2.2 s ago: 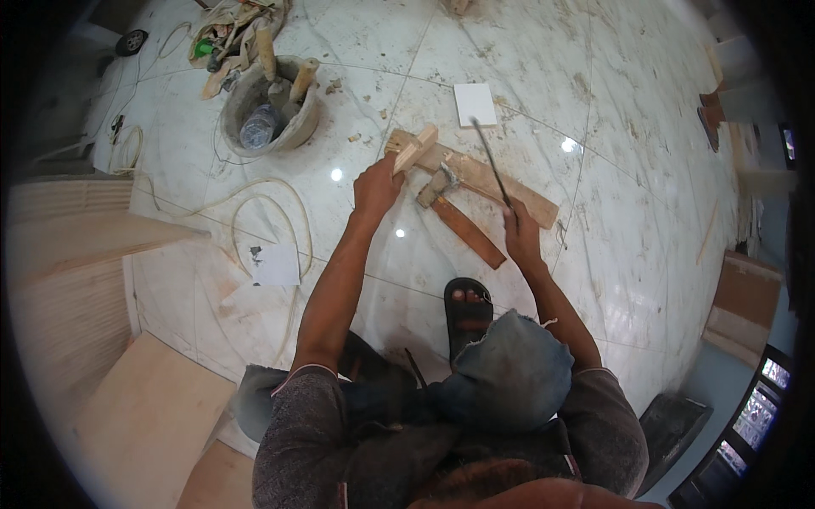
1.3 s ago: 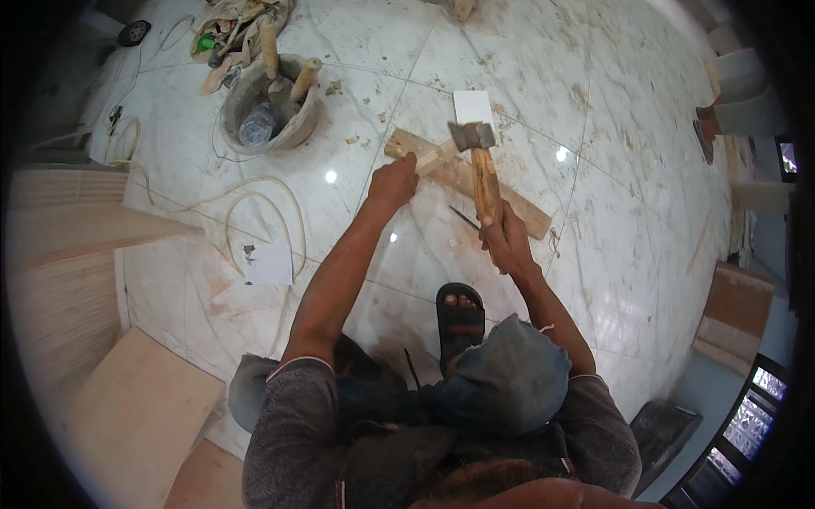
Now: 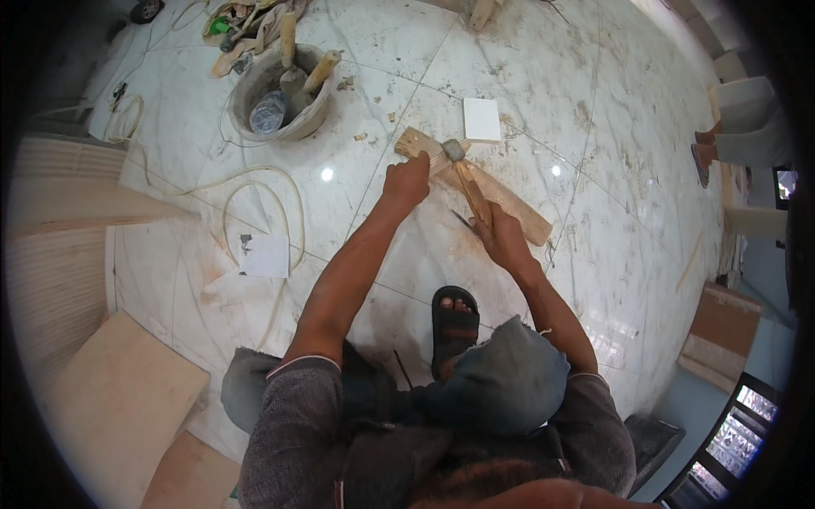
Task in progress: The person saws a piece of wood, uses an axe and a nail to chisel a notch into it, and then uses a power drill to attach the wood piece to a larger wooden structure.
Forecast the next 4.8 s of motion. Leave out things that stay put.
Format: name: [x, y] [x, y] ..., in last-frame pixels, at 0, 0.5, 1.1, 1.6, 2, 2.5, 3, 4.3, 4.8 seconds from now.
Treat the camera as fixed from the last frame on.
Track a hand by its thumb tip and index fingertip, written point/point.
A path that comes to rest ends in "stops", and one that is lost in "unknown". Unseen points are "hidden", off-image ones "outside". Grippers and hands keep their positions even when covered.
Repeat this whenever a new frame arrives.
notched plywood piece with one white face: [439, 159] [440, 157] [411, 134] [479, 139] hidden hidden hidden hidden hidden
axe with wooden handle: [470, 187] [480, 174] [457, 168] [450, 135] [450, 135] [450, 135] hidden hidden hidden
left hand: [422, 176]/[417, 165] [422, 174]/[417, 160] [391, 133]/[402, 133] [449, 128]/[470, 147] unknown
right hand: [475, 218]/[485, 199] [480, 217]/[492, 197] [469, 200]/[481, 174] [520, 131]/[533, 75] unknown

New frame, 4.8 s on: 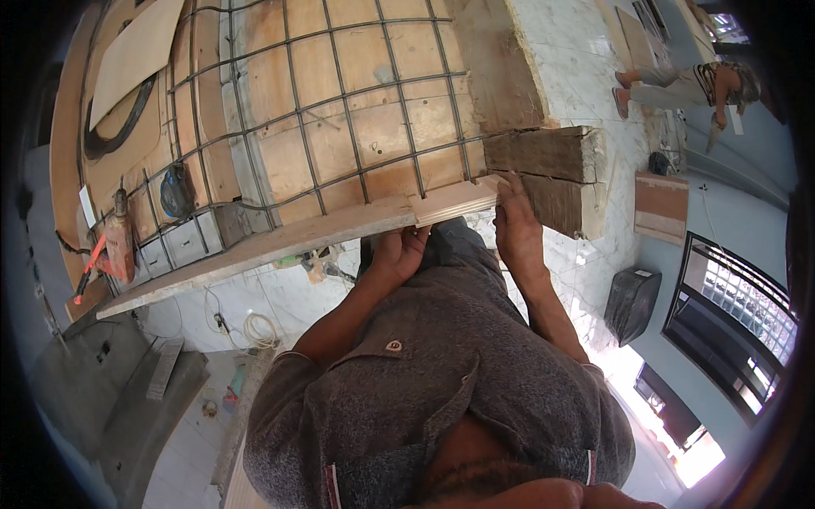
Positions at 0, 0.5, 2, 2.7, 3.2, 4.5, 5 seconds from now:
left hand: [401, 211]/[408, 203] [398, 213]/[407, 206] [407, 231]/[409, 212] [402, 212]/[400, 210] [411, 207]/[402, 203] [414, 211]/[405, 199] [346, 261]/[353, 216]
right hand: [502, 208]/[501, 186] [492, 210]/[484, 190] [473, 212]/[466, 192] [457, 206]/[458, 191] [463, 201]/[459, 190] [476, 201]/[468, 179] [471, 193]/[457, 183]

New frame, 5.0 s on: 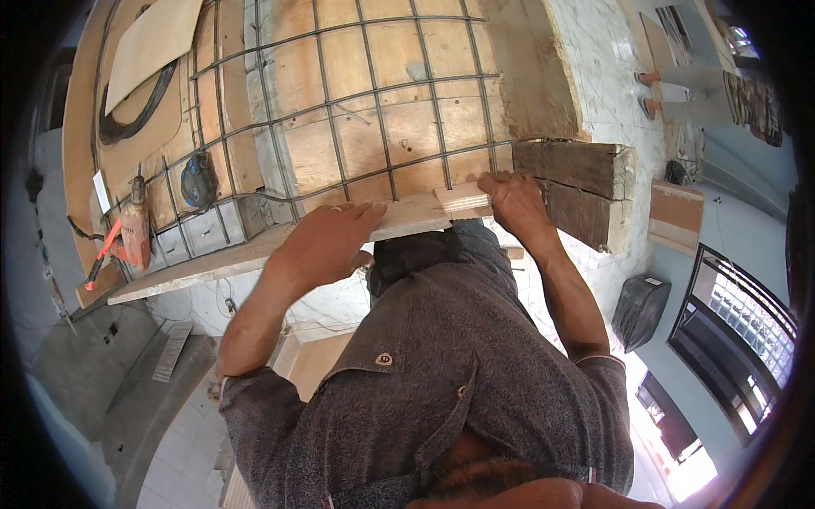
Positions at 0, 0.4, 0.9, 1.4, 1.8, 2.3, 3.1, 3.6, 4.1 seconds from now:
notched plywood piece with one white face: [471, 197] [474, 211] [472, 205] [473, 205] [472, 207] [471, 206] [488, 202] stops
left hand: [374, 255]/[382, 210] [362, 246]/[380, 217] [358, 250]/[379, 215] [356, 249]/[377, 215] [356, 251]/[377, 216] [361, 252]/[376, 217] [450, 213]/[450, 206] [452, 203]/[453, 199] [448, 204]/[452, 198]
right hand: [497, 194]/[484, 183] [498, 217]/[488, 209] [505, 208]/[491, 198] [495, 202]/[482, 189] [498, 207]/[483, 194] [488, 203]/[474, 190] [514, 197]/[498, 197] [510, 197]/[498, 192] [506, 195]/[492, 194]

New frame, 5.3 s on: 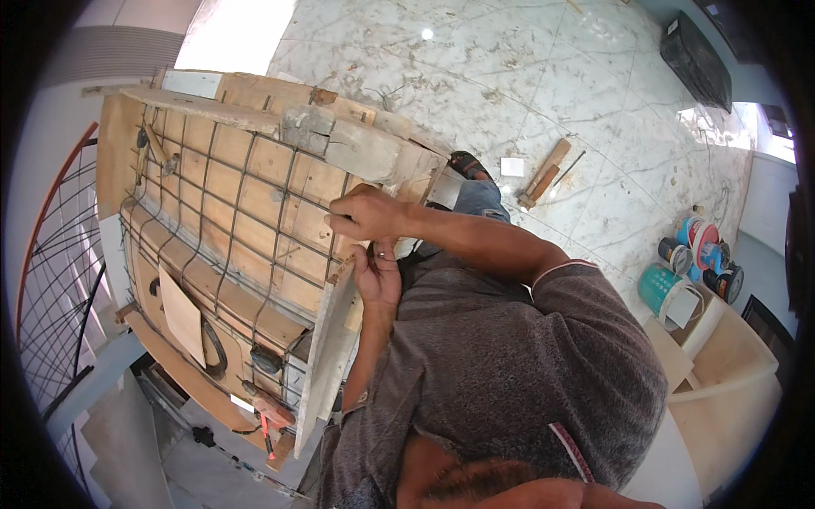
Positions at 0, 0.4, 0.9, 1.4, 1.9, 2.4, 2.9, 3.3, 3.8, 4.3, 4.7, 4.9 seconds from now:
notched plywood piece with one white face: [346, 242] [382, 198] [364, 239] [388, 198] [388, 203] [384, 206] [383, 205] [389, 200] [387, 201] [374, 209] stops
left hand: [357, 248]/[363, 233] [363, 246]/[369, 230] [355, 245]/[372, 226] [368, 236]/[385, 215] [322, 346]/[328, 320] [364, 240]/[371, 231] [370, 239]/[376, 218] [374, 238]/[381, 213] [373, 235]/[379, 211] [325, 236]/[319, 211] [341, 341]/[358, 337] [438, 302]/[451, 301]
right hand: [325, 239]/[344, 238] [330, 246]/[347, 244] [331, 226]/[351, 223] [412, 205]/[410, 199] [388, 185]/[400, 182] [389, 188]/[395, 189] [388, 187]/[395, 189] [385, 182]/[391, 188] [382, 179]/[390, 187] [424, 221]/[425, 212] [400, 237]/[361, 263] [352, 247]/[310, 247]

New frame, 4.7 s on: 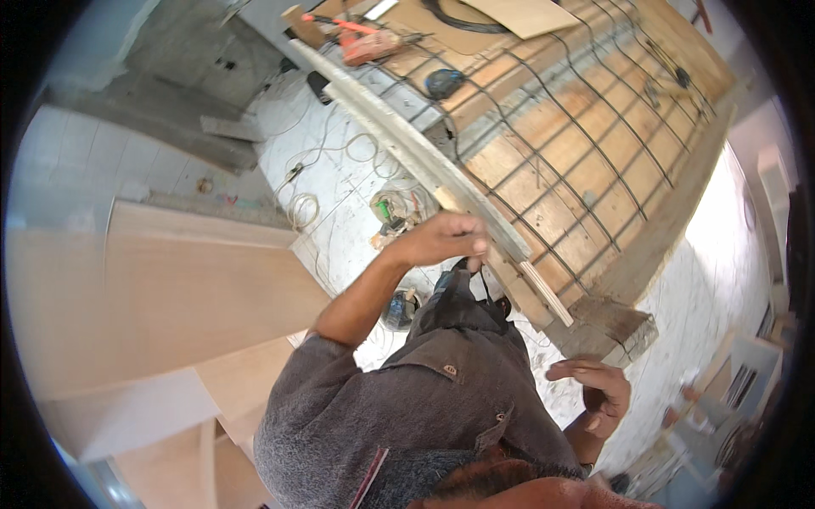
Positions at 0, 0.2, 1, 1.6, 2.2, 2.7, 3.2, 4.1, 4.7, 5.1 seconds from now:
small wood block with white face: [381, 9] [381, 9] [381, 9] [381, 9] [381, 9] [381, 9] [405, 6] [502, 322] [495, 269] [498, 267]
left hand: [485, 247]/[476, 257] [429, 284]/[420, 292] [377, 225]/[376, 237] [390, 319]/[393, 327] [360, 310]/[365, 314] [324, 263]/[327, 265] [265, 237]/[269, 239] [378, 191]/[381, 201] [532, 240]/[527, 244] [526, 257]/[519, 261]
right hand: [589, 429]/[576, 373] [593, 387]/[599, 335] [570, 270]/[590, 251] [430, 267]/[432, 262] [409, 268]/[409, 265] [327, 44]/[335, 39] [396, 16]/[403, 14] [489, 304]/[512, 324] [494, 267]/[506, 276] [504, 269]/[514, 282]

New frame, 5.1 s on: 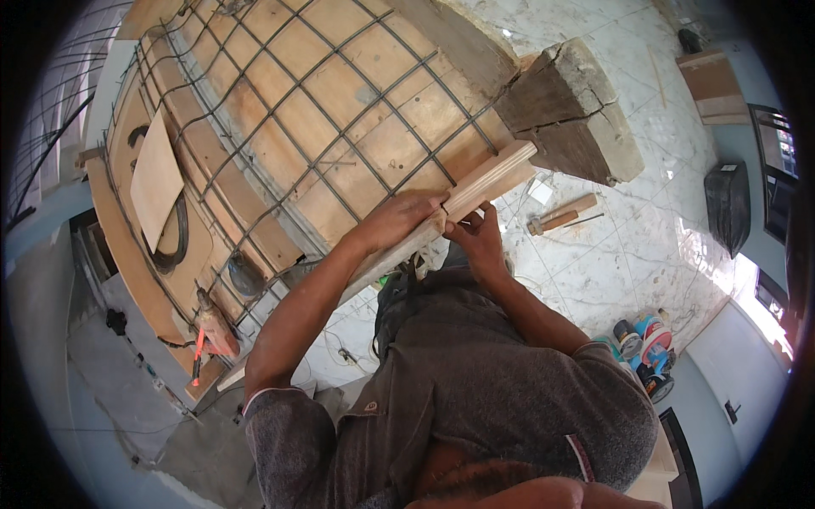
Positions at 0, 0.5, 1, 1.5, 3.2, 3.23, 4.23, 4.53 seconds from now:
notched plywood piece with one white face: [489, 179] [489, 179] [489, 179] [489, 179] [511, 153] [510, 149] [492, 138] [498, 144]
small wood block with white face: [448, 220] [455, 210] [458, 204] [450, 204] [564, 204] [563, 202] [562, 182] [553, 193]
left hand: [436, 201]/[442, 196] [437, 199]/[445, 193] [440, 191]/[449, 190] [439, 205]/[436, 185] [499, 172]/[487, 155] [497, 171]/[485, 153] [484, 169]/[471, 146] [488, 175]/[466, 135]
right hand: [450, 224]/[467, 199] [445, 223]/[467, 197] [446, 219]/[467, 193] [445, 213]/[467, 188] [561, 219]/[563, 168] [562, 218]/[563, 166] [552, 199]/[556, 167] [546, 215]/[543, 171]

